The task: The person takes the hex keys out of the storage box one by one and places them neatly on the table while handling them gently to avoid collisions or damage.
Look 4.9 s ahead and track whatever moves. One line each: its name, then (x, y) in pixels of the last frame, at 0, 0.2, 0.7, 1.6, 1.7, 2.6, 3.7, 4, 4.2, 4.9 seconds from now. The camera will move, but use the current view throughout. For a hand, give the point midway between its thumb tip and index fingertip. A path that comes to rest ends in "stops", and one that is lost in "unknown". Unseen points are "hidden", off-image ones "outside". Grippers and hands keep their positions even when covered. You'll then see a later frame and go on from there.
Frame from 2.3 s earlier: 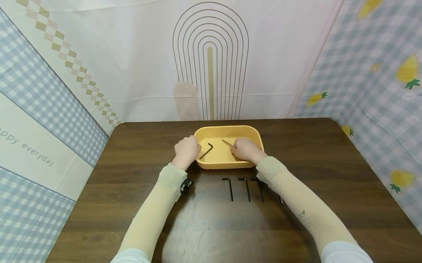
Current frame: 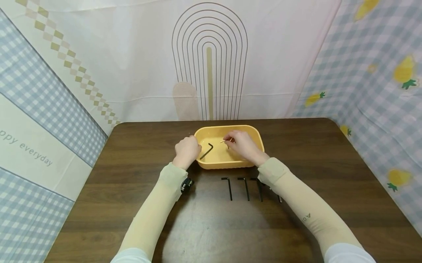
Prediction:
small silver hex key: (228, 144) (227, 143) (222, 140) (210, 172) (211, 175) (212, 185) stops
right hand: (226, 141) (226, 139) (220, 135) (208, 165) (208, 169) (209, 175) (214, 177) stops

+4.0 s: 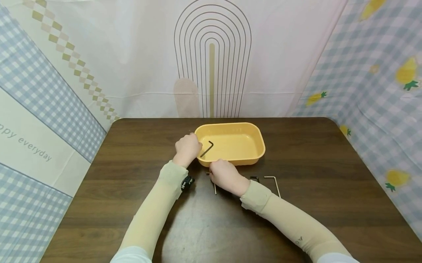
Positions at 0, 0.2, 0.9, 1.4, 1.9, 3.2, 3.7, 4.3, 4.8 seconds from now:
right hand: (215, 174) (215, 174) (215, 175) (214, 173) (216, 173) (235, 133) (220, 140) (212, 143) (211, 147)

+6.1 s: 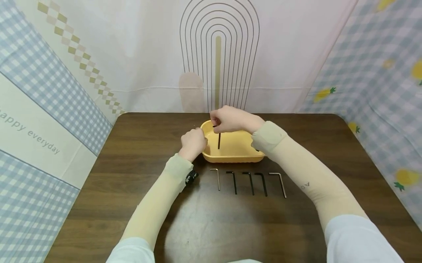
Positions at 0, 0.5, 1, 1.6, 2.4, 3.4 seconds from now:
black hex key: (220, 137) (212, 163) (207, 176) (204, 182) stops
right hand: (218, 128) (210, 154) (207, 164) (203, 171) (202, 172) (207, 162)

